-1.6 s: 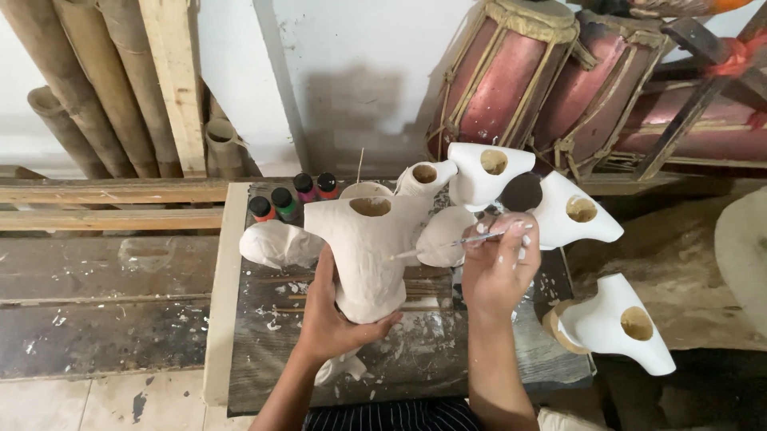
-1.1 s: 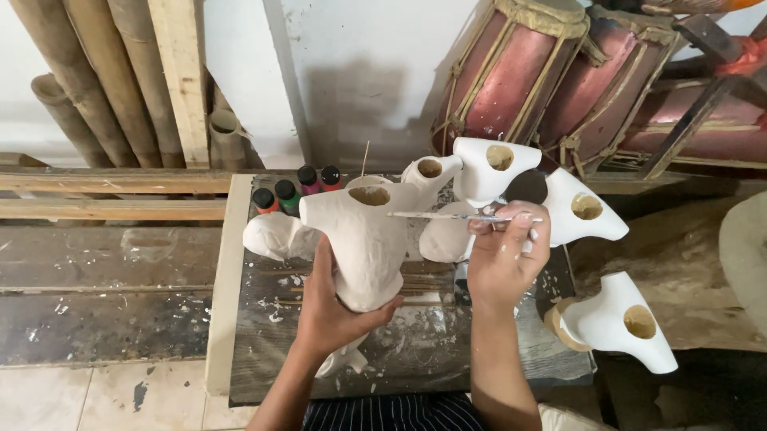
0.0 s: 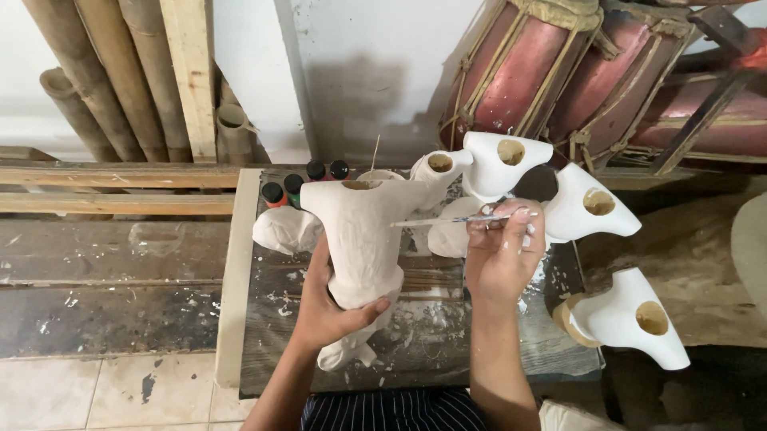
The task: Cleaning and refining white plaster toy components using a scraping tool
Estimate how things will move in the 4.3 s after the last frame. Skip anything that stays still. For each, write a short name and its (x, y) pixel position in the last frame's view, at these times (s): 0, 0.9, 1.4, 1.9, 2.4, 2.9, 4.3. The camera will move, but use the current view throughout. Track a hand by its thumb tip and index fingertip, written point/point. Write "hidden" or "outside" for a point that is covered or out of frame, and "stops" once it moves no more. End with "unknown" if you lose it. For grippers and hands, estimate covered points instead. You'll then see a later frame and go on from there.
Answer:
large white puppet torso: (362, 242) (348, 242) (340, 249) (318, 238) (317, 233) (339, 240) (364, 244)
thin white-stained brush: (461, 219) (448, 217) (451, 226) (430, 201) (446, 207) (465, 213) (456, 215)
left hand: (389, 302)/(350, 218) (369, 298)/(345, 221) (355, 309)/(335, 225) (344, 299)/(311, 221) (347, 293)/(284, 216) (370, 294)/(314, 220) (398, 295)/(339, 224)
right hand: (531, 211)/(504, 219) (511, 219)/(490, 224) (514, 228)/(490, 232) (458, 198)/(444, 204) (385, 204)/(386, 207) (522, 216)/(502, 220) (519, 215)/(501, 216)

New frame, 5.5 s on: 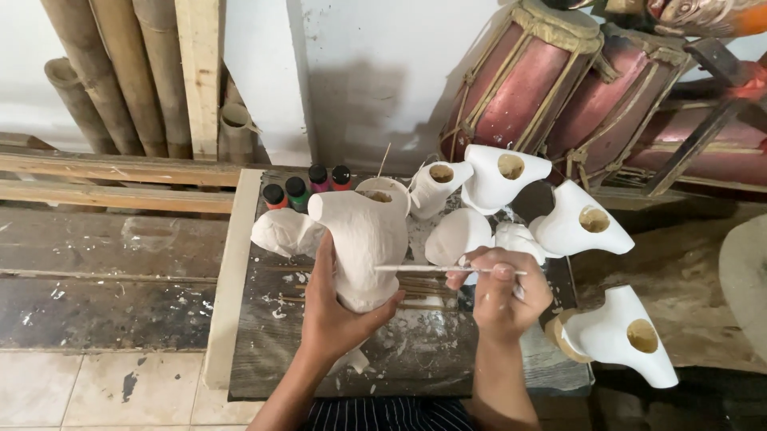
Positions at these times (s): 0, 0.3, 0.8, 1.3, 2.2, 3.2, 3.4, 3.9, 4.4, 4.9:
large white puppet torso: (364, 248) (363, 249) (365, 248) (369, 248) (382, 254) (378, 254) (371, 249) (352, 248) (336, 254) (338, 257)
thin white-stained brush: (448, 268) (445, 272) (444, 276) (457, 261) (471, 236) (468, 244) (458, 250) (458, 195) (452, 197) (446, 199)
left hand: (396, 295)/(335, 228) (397, 296)/(339, 225) (397, 295)/(335, 227) (400, 302)/(346, 227) (401, 314)/(352, 228) (404, 311)/(343, 234) (400, 301)/(343, 225) (368, 300)/(331, 225) (336, 303)/(324, 236) (321, 306)/(334, 249)
right hand: (498, 270)/(483, 262) (495, 278)/(480, 267) (494, 275)/(476, 269) (516, 250)/(492, 255) (538, 234)/(513, 237) (528, 255)/(507, 247) (517, 259)/(502, 247) (489, 187)/(466, 196) (393, 221)/(401, 216) (472, 193)/(448, 196)

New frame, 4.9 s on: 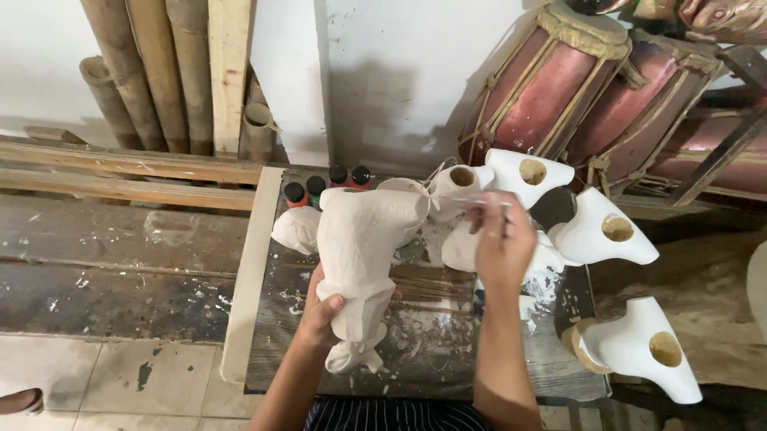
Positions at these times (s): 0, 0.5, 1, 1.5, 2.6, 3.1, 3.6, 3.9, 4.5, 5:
large white puppet torso: (360, 255) (372, 259) (373, 256) (373, 251) (376, 254) (373, 253) (374, 254) (373, 253) (359, 246) (343, 236)
thin white-stained brush: (470, 201) (465, 233) (458, 257) (469, 238) (470, 239) (466, 258) (472, 240) (456, 256) (470, 240) (427, 194)
left hand: (341, 302)/(355, 247) (354, 309)/(370, 256) (352, 303)/(368, 252) (354, 296)/(368, 248) (368, 305)/(372, 246) (360, 304)/(368, 247) (369, 302)/(369, 247) (370, 303)/(366, 245) (365, 295)/(347, 233) (378, 287)/(306, 216)
right hand: (496, 197)/(472, 199) (539, 242)/(508, 240) (531, 241)/(501, 252) (539, 247)/(510, 245) (536, 242)/(508, 245) (537, 250)/(506, 256) (537, 246)/(507, 246) (532, 250)/(502, 254) (540, 240)/(513, 242) (457, 239)/(463, 220)

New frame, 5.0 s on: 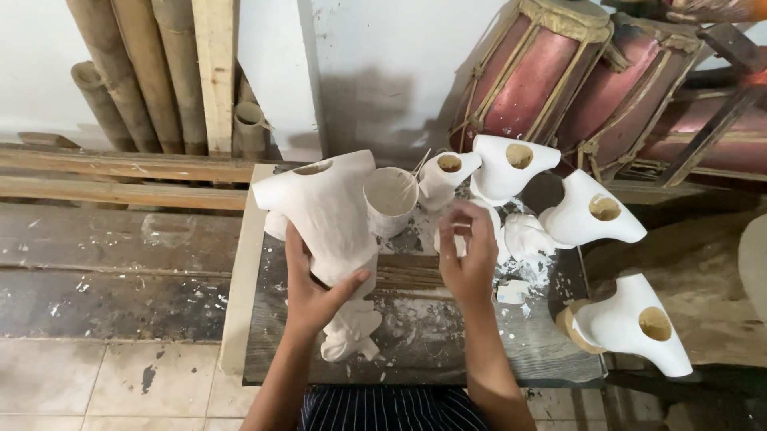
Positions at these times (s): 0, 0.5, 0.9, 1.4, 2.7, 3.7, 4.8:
large white puppet torso: (331, 223) (316, 232) (302, 243) (300, 249) (225, 164) (329, 132) (450, 128)
long brown wooden stick: hidden (411, 277) (410, 272) (433, 286) (405, 276) (423, 264) (442, 240)
left hand: (367, 271)/(294, 204) (362, 280)/(288, 219) (353, 290)/(273, 233) (351, 291)/(274, 238) (241, 207)/(216, 135) (390, 181)/(297, 117) (476, 215)/(398, 94)
right hand: (444, 222)/(450, 204) (418, 289)/(411, 276) (419, 267)/(418, 254) (456, 284)/(448, 279) (503, 335)/(487, 303) (454, 330)/(457, 310) (435, 266)/(441, 243)

